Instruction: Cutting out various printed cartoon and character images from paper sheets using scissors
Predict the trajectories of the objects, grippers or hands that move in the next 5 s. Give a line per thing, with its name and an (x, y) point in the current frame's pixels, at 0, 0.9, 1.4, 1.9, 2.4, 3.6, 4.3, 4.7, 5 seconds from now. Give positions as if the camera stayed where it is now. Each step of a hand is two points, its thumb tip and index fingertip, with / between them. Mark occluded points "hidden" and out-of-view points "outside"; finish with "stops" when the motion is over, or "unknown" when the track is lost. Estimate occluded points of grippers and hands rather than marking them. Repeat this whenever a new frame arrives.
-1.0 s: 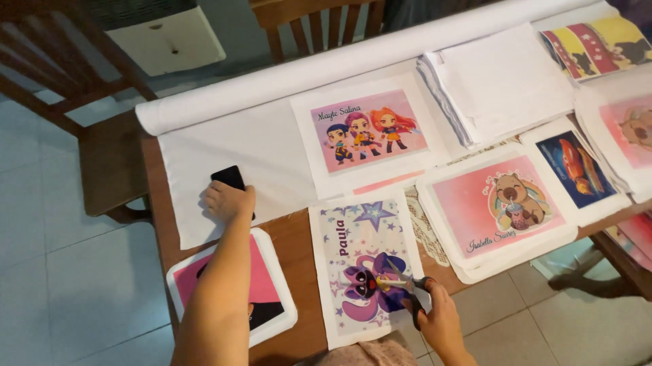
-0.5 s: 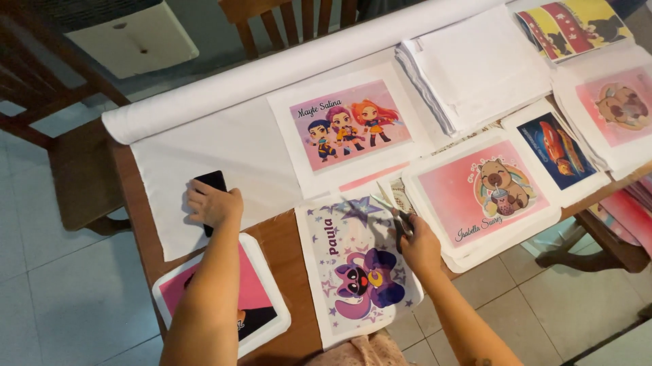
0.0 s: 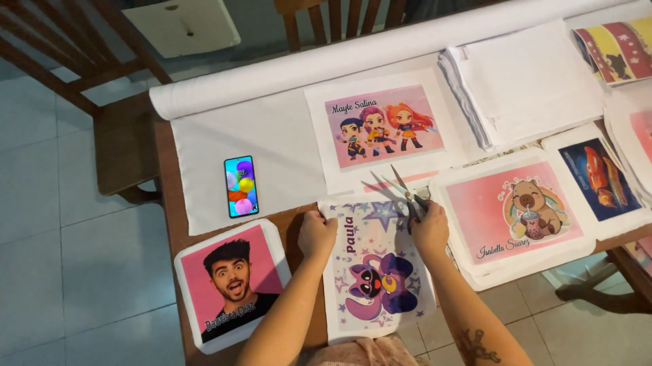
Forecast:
black-handled scissors: (410, 197) (406, 184) (407, 266) (393, 270) (395, 267) (396, 267) (462, 279) stops
purple cat "Paula" printed sheet: (375, 264) (365, 223) (362, 222) (363, 225) (362, 224) (360, 225) (365, 225) stops
left hand: (333, 222)/(322, 218) (312, 187)/(294, 163) (312, 294)/(312, 279) (317, 285)/(316, 282) (312, 286)/(314, 286) (311, 293)/(310, 288) (377, 295)/(383, 281) (403, 297)/(406, 284) (407, 291)/(408, 287)
right hand: (415, 222)/(428, 208) (409, 194)/(421, 186) (414, 287)/(421, 275) (407, 291)/(410, 273) (406, 289)/(410, 271) (407, 289)/(411, 272) (437, 281)/(445, 282) (445, 283)/(440, 283) (445, 282)/(439, 283)

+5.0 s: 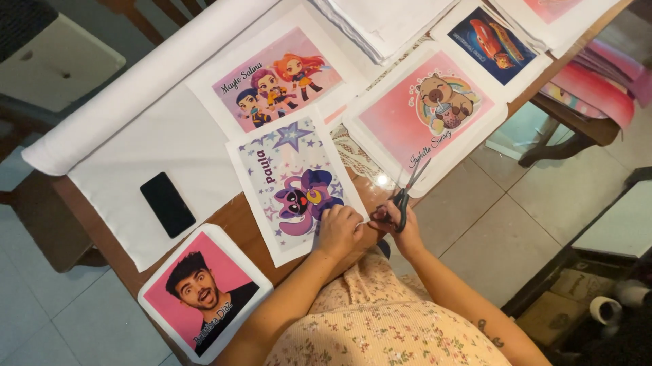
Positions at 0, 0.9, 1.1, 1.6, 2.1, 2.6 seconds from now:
black-handled scissors: (403, 195) (343, 204) (328, 199) (351, 239) (360, 246) (364, 245)
purple cat "Paula" printed sheet: (296, 184) (296, 185) (293, 189) (308, 255) (313, 275) (316, 274)
left hand: (361, 225)/(360, 221) (335, 219)/(335, 216) (330, 221)/(323, 210) (309, 256)/(311, 249) (318, 261)/(326, 252) (322, 258)/(326, 254)
right hand: (389, 202)/(387, 204) (344, 212)/(351, 204) (330, 215)/(338, 204) (355, 279)/(378, 250) (369, 290)/(382, 255) (374, 283)/(396, 252)

